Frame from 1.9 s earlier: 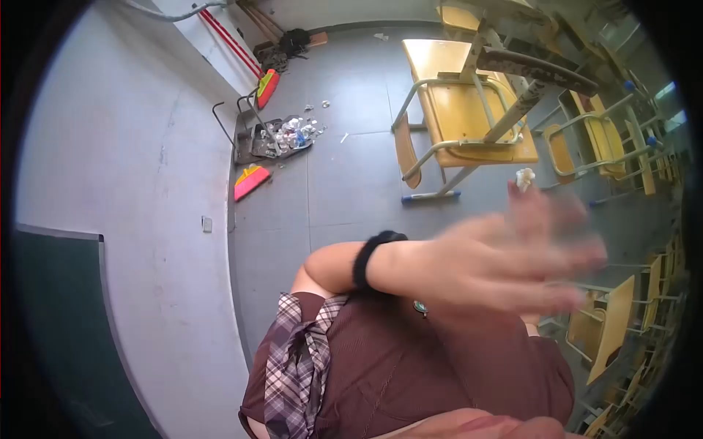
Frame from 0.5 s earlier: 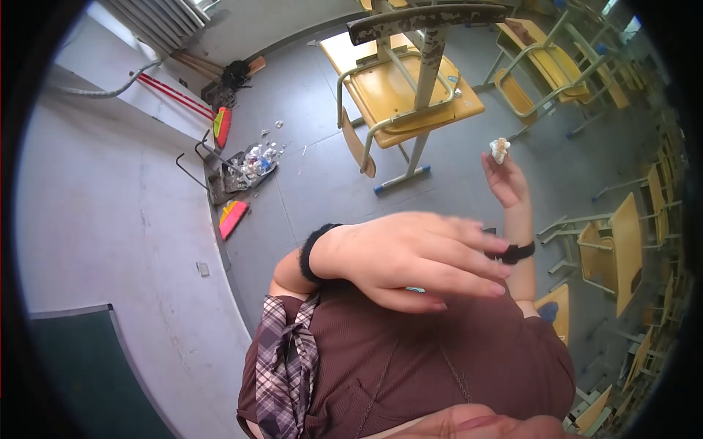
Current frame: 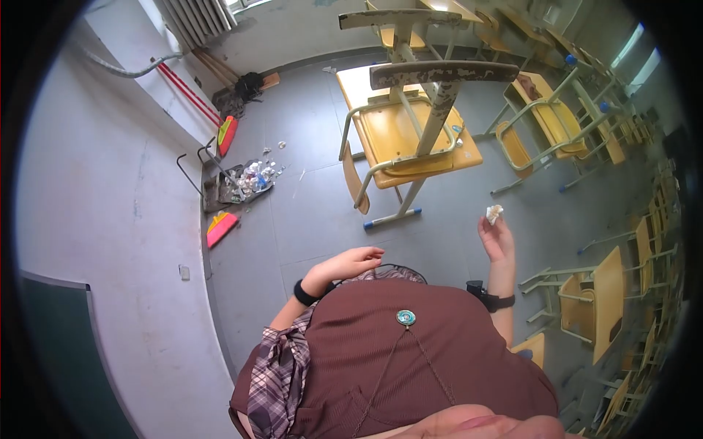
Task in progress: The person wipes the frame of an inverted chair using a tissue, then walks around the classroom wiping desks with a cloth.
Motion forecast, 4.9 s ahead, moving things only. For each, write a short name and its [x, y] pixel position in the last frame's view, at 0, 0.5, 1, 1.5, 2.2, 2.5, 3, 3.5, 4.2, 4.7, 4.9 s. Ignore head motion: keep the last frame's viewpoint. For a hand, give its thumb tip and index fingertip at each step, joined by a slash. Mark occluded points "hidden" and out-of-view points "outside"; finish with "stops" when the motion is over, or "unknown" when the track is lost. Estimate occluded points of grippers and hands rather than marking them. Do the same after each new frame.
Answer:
crumpled white tissue: [494, 213] [477, 190] [467, 106] [414, 53] [505, 62] [506, 63] [473, 57] [402, 56] [482, 64] [424, 56] [456, 58]
left hand: [378, 262]/[383, 253] [393, 250]/[392, 241] [332, 198]/[335, 193] [354, 193]/[362, 187] [321, 108]/[344, 128] [259, 52]/[307, 69] [239, 51]/[264, 49] [221, 62]/[237, 55] [213, 68]/[226, 52] [210, 72]/[219, 53] [206, 66]/[215, 45]
right hand: [496, 218]/[496, 210] [482, 191]/[482, 187] [464, 109]/[469, 106] [419, 60]/[418, 53] [506, 64]/[507, 60] [506, 64]/[508, 61] [478, 56]/[476, 51] [411, 59]/[404, 52] [488, 70]/[485, 62] [434, 59]/[427, 51] [464, 62]/[459, 53]

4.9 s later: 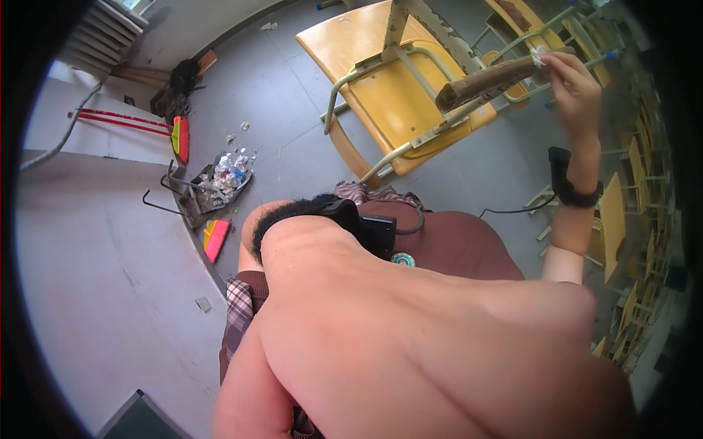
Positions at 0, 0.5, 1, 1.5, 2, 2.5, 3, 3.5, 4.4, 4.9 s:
crumpled white tissue: [538, 56] [561, 69] [559, 50] [517, 56] [557, 46] [503, 60] [556, 47] [512, 61] [560, 47] [510, 69]
right hand: [550, 65]/[545, 52] [566, 76]/[565, 67] [565, 57]/[563, 48] [528, 67]/[524, 57] [563, 55]/[561, 46] [515, 75]/[511, 65] [564, 58]/[560, 50] [525, 82]/[521, 67] [568, 63]/[563, 50] [522, 94]/[517, 77]

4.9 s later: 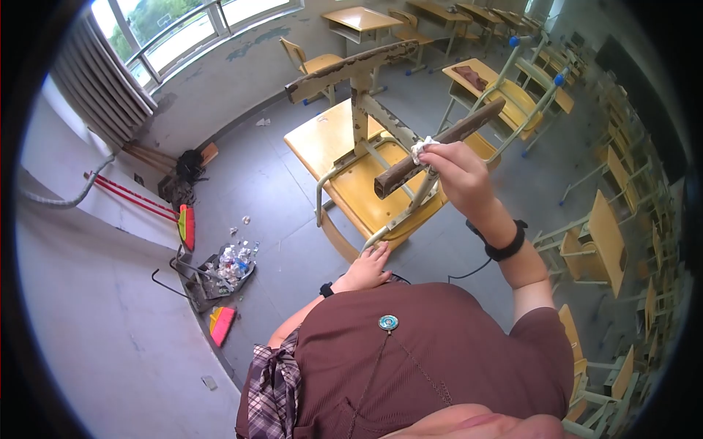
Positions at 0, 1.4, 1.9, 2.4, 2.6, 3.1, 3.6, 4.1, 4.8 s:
crumpled white tissue: [423, 149] [484, 158] [477, 175] [425, 154] [410, 156] [410, 156] [425, 138] [483, 102] [461, 126]
left hand: [389, 274]/[388, 249] [391, 271]/[390, 256] [394, 272]/[394, 262] [389, 268]/[388, 261] [389, 266]/[386, 261] [391, 265]/[389, 260] [391, 253]/[389, 238] [390, 259]/[390, 246] [385, 261]/[386, 248]
right hand: [439, 165]/[427, 154] [488, 164]/[484, 154] [484, 179]/[480, 166] [436, 152]/[429, 149] [419, 157]/[411, 150] [423, 164]/[412, 154] [441, 146]/[430, 142] [490, 106]/[487, 102] [465, 132]/[465, 125]

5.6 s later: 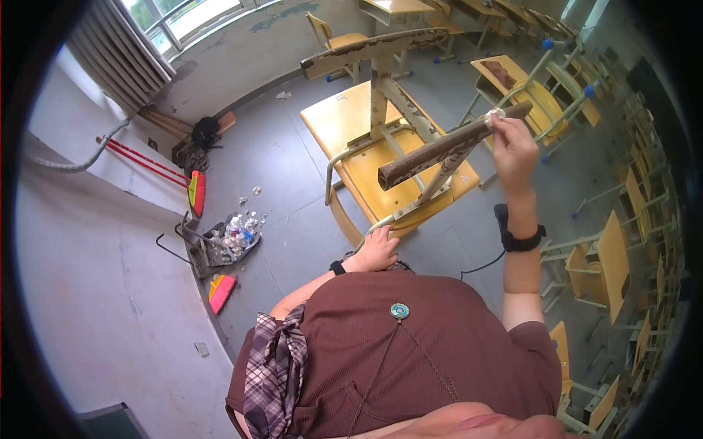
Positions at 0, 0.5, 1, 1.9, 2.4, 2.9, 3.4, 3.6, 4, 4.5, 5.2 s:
crumpled white tissue: [494, 117] [520, 109] [506, 115] [451, 131] [431, 141] [438, 150] [402, 147] [428, 134] [496, 107] [518, 108] [404, 158]
left hand: [394, 256]/[397, 241] [387, 258]/[390, 242] [388, 259]/[393, 247] [377, 261]/[386, 253] [365, 263]/[372, 259] [357, 268]/[365, 264] [360, 268]/[369, 264] [365, 267]/[374, 263] [373, 261]/[381, 257] [379, 263]/[386, 259] [380, 262]/[390, 259]
right hand: [497, 127]/[496, 118] [521, 113]/[521, 108] [506, 122]/[507, 114] [458, 135]/[453, 127] [443, 143]/[430, 131] [449, 157]/[446, 139] [411, 154]/[408, 149] [437, 138]/[434, 136] [503, 110]/[498, 104] [521, 107]/[517, 107] [418, 163]/[409, 155]

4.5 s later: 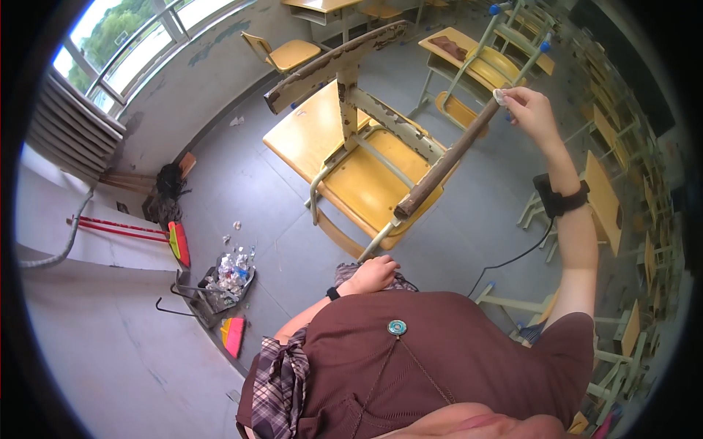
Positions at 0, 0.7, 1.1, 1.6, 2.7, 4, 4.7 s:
crumpled white tissue: [501, 97] [417, 187] [464, 173] [472, 204] [256, 293] [255, 161] [314, 203]
left hand: [392, 274]/[398, 268] [393, 273]/[401, 267] [387, 272]/[398, 264] [392, 276]/[401, 268] [297, 334]/[299, 324] [233, 216]/[242, 211] [312, 144]/[323, 126]
right hand: [504, 96]/[499, 95] [433, 189]/[421, 182] [476, 174]/[464, 166] [479, 209]/[473, 208] [260, 289]/[254, 289] [258, 159]/[257, 156] [317, 207]/[319, 202]

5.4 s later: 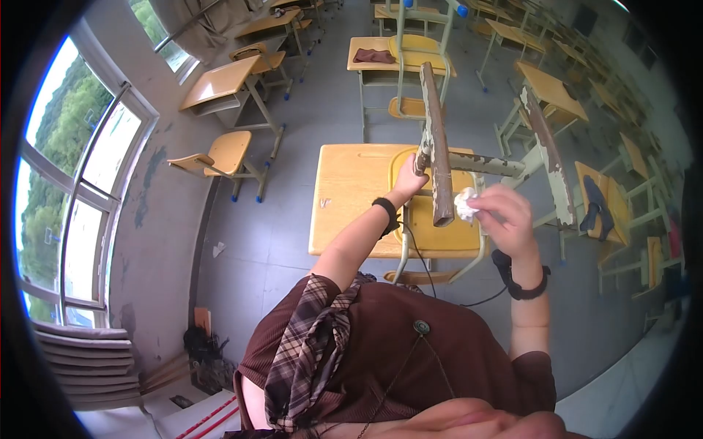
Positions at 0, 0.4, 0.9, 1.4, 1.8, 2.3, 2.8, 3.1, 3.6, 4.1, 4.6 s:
crumpled white tissue: [466, 204] [442, 181] [436, 137] [436, 94] [437, 77] [479, 95] [484, 147] [469, 178] [459, 186] [451, 172] [441, 116]
right hand: [475, 210]/[472, 202] [454, 185]/[445, 179] [446, 138]/[438, 133] [441, 95]/[438, 90] [441, 78]/[439, 75] [486, 100]/[483, 102] [493, 150]/[483, 144] [481, 176]/[470, 171] [463, 193]/[463, 183] [458, 179]/[456, 167] [445, 120]/[448, 116]

